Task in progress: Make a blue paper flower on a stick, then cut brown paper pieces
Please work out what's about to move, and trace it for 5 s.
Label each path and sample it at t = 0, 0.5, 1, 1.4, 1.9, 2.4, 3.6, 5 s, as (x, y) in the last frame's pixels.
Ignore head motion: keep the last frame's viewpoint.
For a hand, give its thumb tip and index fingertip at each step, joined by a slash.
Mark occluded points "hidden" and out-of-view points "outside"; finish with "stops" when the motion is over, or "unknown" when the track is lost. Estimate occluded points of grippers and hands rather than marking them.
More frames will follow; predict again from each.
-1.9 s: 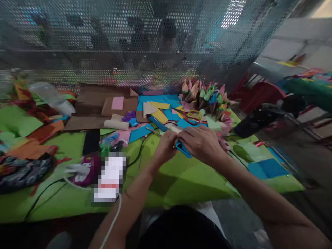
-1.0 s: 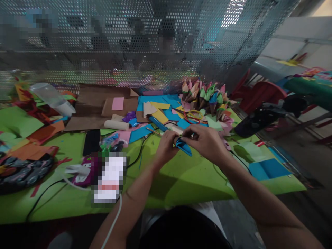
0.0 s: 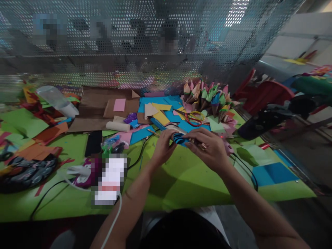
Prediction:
blue paper flower with brown cone base: (178, 139) (178, 141) (184, 141) (186, 145) (187, 145) (186, 143) (185, 149) (185, 148)
left hand: (174, 140)/(178, 134) (169, 138)/(174, 135) (176, 144)/(178, 132) (175, 143)/(180, 138) (176, 143)/(181, 139) (179, 145)/(179, 138) (176, 148)/(180, 141) (176, 147)/(179, 141)
right hand: (187, 142)/(182, 140) (186, 137)/(184, 136) (187, 136)/(185, 136) (185, 139)/(186, 139) (186, 137)/(187, 140) (187, 134)/(188, 139) (186, 142)/(187, 144) (188, 140)/(186, 143)

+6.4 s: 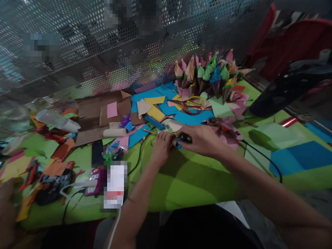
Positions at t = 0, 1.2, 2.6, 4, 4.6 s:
blue paper flower with brown cone base: (178, 143) (182, 144) (183, 145) (175, 129) (164, 127)
left hand: (172, 144)/(176, 139) (173, 150)/(177, 137) (175, 141)/(178, 140) (175, 139)/(176, 138) (174, 136)/(169, 134)
right hand: (180, 140)/(179, 138) (183, 137)/(181, 138) (182, 138)/(180, 140) (183, 122)/(182, 122) (175, 138)/(168, 135)

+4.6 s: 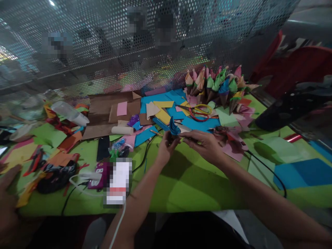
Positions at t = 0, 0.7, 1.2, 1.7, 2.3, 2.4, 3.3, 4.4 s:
right hand: (184, 140)/(177, 136) (182, 142)/(175, 138) (184, 141)/(177, 136) (183, 141)/(177, 137) (185, 140)/(177, 135) (185, 139)/(178, 136) (185, 139)/(178, 135) (199, 125)/(193, 120)

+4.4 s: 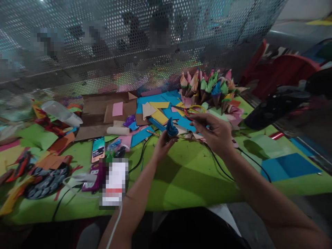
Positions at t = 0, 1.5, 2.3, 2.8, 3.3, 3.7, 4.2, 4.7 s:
pink hot glue gun: hidden (224, 123) (213, 125) (210, 125) stops
right hand: (194, 124)/(189, 119) (222, 131)/(226, 128) (201, 137)/(205, 137) (199, 139)/(200, 137) (197, 139)/(199, 137) (194, 140)/(199, 140) unknown

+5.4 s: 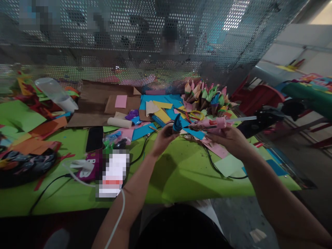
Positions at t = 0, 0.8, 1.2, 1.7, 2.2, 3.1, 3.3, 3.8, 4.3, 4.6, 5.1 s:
blue paper flower with brown cone base: (177, 125) (179, 124) (182, 126) (183, 126) (184, 126) (186, 126) (185, 126) (183, 125) (184, 126) (185, 126) (182, 124)
pink hot glue gun: (214, 125) (206, 139) hidden hidden hidden hidden hidden hidden hidden hidden hidden
left hand: (181, 135)/(177, 129) (181, 135)/(181, 132) (182, 136)/(182, 133) (184, 137)/(183, 133) (183, 136)/(183, 133) (183, 136)/(184, 138) (183, 136)/(184, 138) (182, 135)/(183, 135) (184, 137)/(183, 131) (184, 136)/(184, 134) (181, 134)/(182, 131)
right hand: (204, 135)/(205, 135) (205, 132)/(204, 133) (188, 130)/(182, 129) (186, 131)/(182, 131) (187, 131)/(184, 133) (188, 132)/(187, 135) (188, 132)/(187, 135) (188, 130)/(185, 131) (188, 131)/(185, 132) (188, 131)/(186, 133) (190, 127)/(187, 129)

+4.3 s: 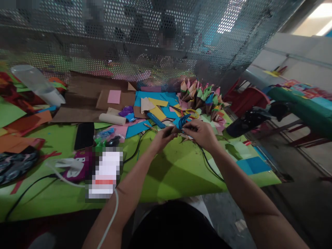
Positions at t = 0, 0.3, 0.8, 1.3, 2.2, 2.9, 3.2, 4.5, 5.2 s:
blue paper flower with brown cone base: (180, 124) (180, 124) (178, 122) (178, 122) (176, 122) (165, 122) (163, 122) (163, 119) (163, 119)
left hand: (179, 135)/(178, 129) (180, 134)/(179, 132) (177, 132)/(177, 129) (178, 133)/(177, 134) (176, 133)/(176, 132) (172, 133)/(168, 129) (171, 132)/(165, 128) (170, 129)/(165, 126) (169, 129)/(165, 127)
right hand: (183, 129)/(181, 130) (183, 129)/(182, 132) (186, 125)/(183, 127) (183, 129)/(181, 129) (184, 127)/(183, 126) (181, 130)/(177, 129) (175, 135)/(171, 134) (175, 141)/(168, 138) (166, 152)/(162, 152)

